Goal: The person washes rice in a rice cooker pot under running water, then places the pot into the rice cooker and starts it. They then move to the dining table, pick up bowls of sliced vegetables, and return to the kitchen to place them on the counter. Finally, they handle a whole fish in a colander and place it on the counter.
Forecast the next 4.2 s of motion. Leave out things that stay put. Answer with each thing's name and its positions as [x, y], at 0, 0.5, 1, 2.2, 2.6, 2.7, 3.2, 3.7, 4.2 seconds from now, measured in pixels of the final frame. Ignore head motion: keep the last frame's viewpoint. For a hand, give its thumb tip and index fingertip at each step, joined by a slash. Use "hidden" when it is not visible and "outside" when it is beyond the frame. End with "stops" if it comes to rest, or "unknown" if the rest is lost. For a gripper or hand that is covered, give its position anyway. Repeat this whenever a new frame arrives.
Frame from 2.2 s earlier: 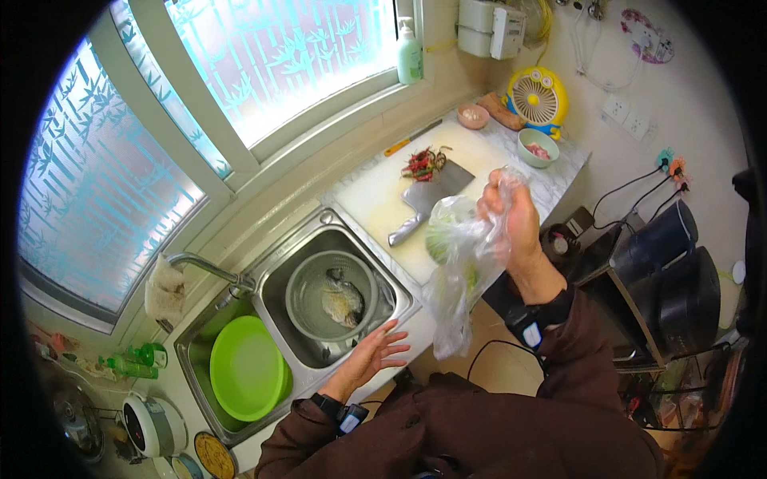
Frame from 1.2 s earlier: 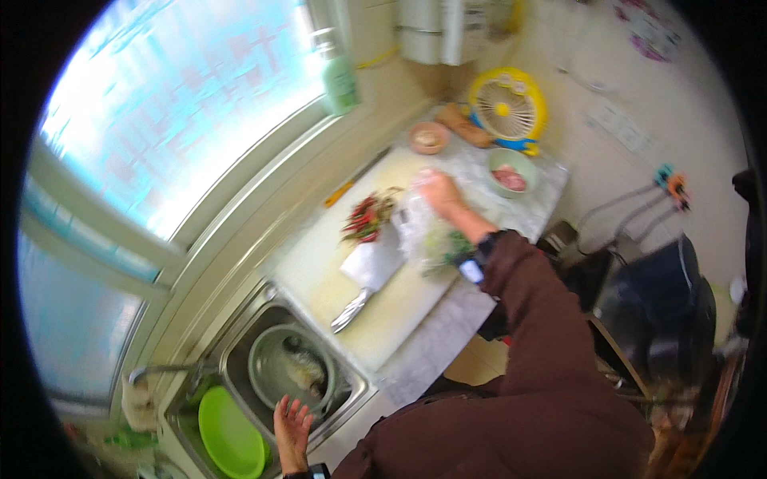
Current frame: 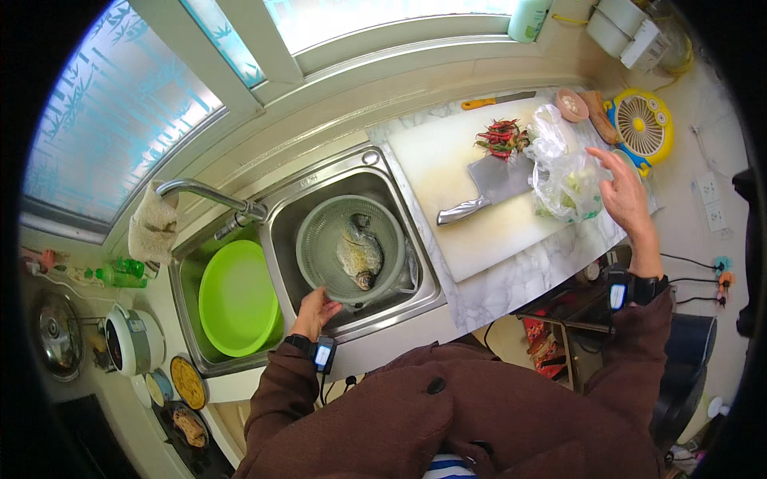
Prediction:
gray-green colander with a whole fish: [350, 249] [337, 249] [263, 294] [260, 298] [260, 308] [259, 309] [261, 298] [271, 277] [304, 257]
empty clear plastic bag: [406, 269] [406, 269] [406, 269] [312, 248] [365, 257] [357, 257] [336, 225] [366, 268] [393, 307]
left hand: [322, 284]/[327, 290] [312, 288]/[315, 290] [258, 352]/[262, 345] [254, 355]/[258, 347] [253, 363]/[258, 355] [252, 363]/[256, 354] [249, 353]/[255, 347] [249, 332]/[255, 329] [269, 308]/[276, 303]
right hand: [613, 184]/[595, 151] [542, 222]/[530, 207] [387, 231]/[375, 225] [343, 214]/[335, 213] [387, 242]/[392, 230] [378, 237]/[378, 228] [427, 195]/[408, 200] [407, 222]/[396, 215] [412, 273]/[400, 259]

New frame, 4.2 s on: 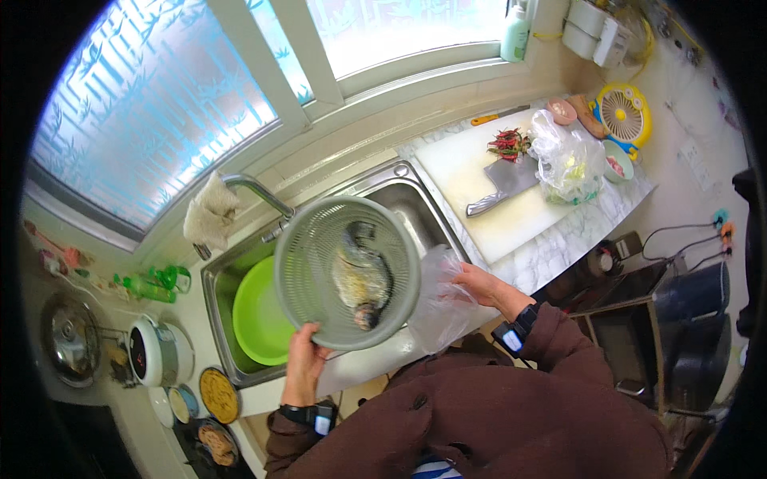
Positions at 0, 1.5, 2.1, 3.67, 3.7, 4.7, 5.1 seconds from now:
gray-green colander with a whole fish: [348, 273] [400, 361] outside hidden hidden hidden hidden
empty clear plastic bag: [443, 299] hidden hidden outside hidden outside outside
left hand: [314, 323]/[320, 319] [399, 407]/[404, 395] outside unknown
right hand: [449, 281]/[436, 271] [473, 266]/[461, 272] outside outside outside outside outside

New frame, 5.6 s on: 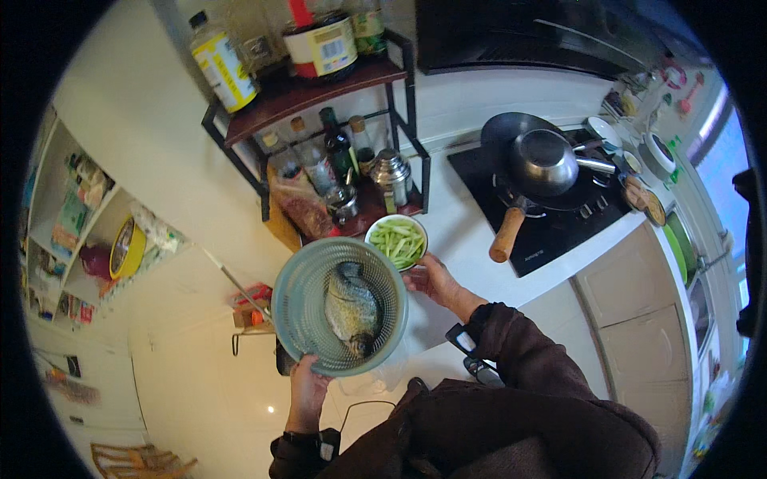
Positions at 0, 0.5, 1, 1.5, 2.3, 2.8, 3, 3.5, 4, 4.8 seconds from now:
bowl of sliced green vegetables: [397, 242] [411, 240] [448, 241] stops
left hand: [314, 356]/[318, 346] [306, 350]/[318, 345] [261, 379]/[267, 374] [420, 348]/[417, 339] [424, 242]/[418, 238] [417, 238]/[417, 233] [407, 247]/[405, 244] [440, 271]/[437, 272] [437, 285]/[436, 274] [648, 241]/[648, 239]
right hand: [415, 260]/[410, 255] [421, 251]/[416, 251] [472, 272]/[464, 279] [557, 349]/[554, 345] [597, 369]/[595, 367] [601, 353]/[598, 351] [600, 354]/[597, 354] [619, 361]/[618, 361] [610, 354]/[609, 353] [603, 402]/[600, 405]

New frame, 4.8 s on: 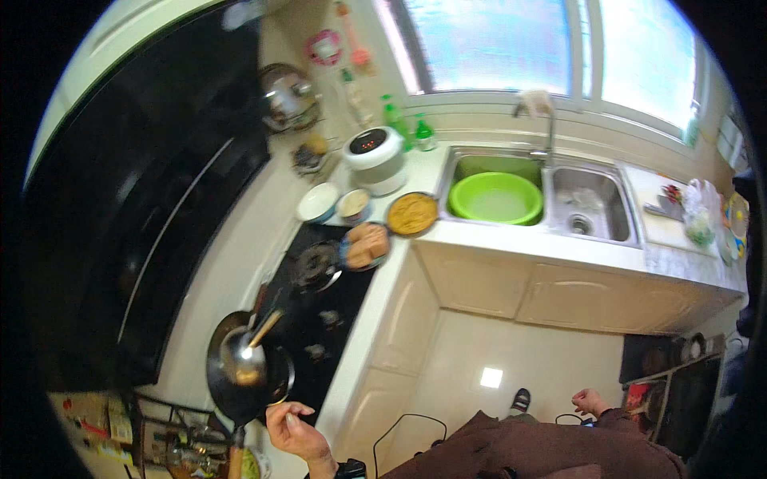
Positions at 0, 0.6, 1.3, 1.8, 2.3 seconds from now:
plastic bag of cabbage: [700, 216] [700, 216] [700, 216] [680, 224] [682, 225]
left hand: [289, 411]/[290, 406] [491, 240]/[493, 234] [603, 199]/[606, 190] [645, 199]/[647, 194] [665, 205]/[664, 202]
right hand: [571, 399]/[573, 400] [594, 371]/[592, 374] [698, 234]/[716, 219] [678, 215]/[678, 206] [681, 225]/[679, 216]

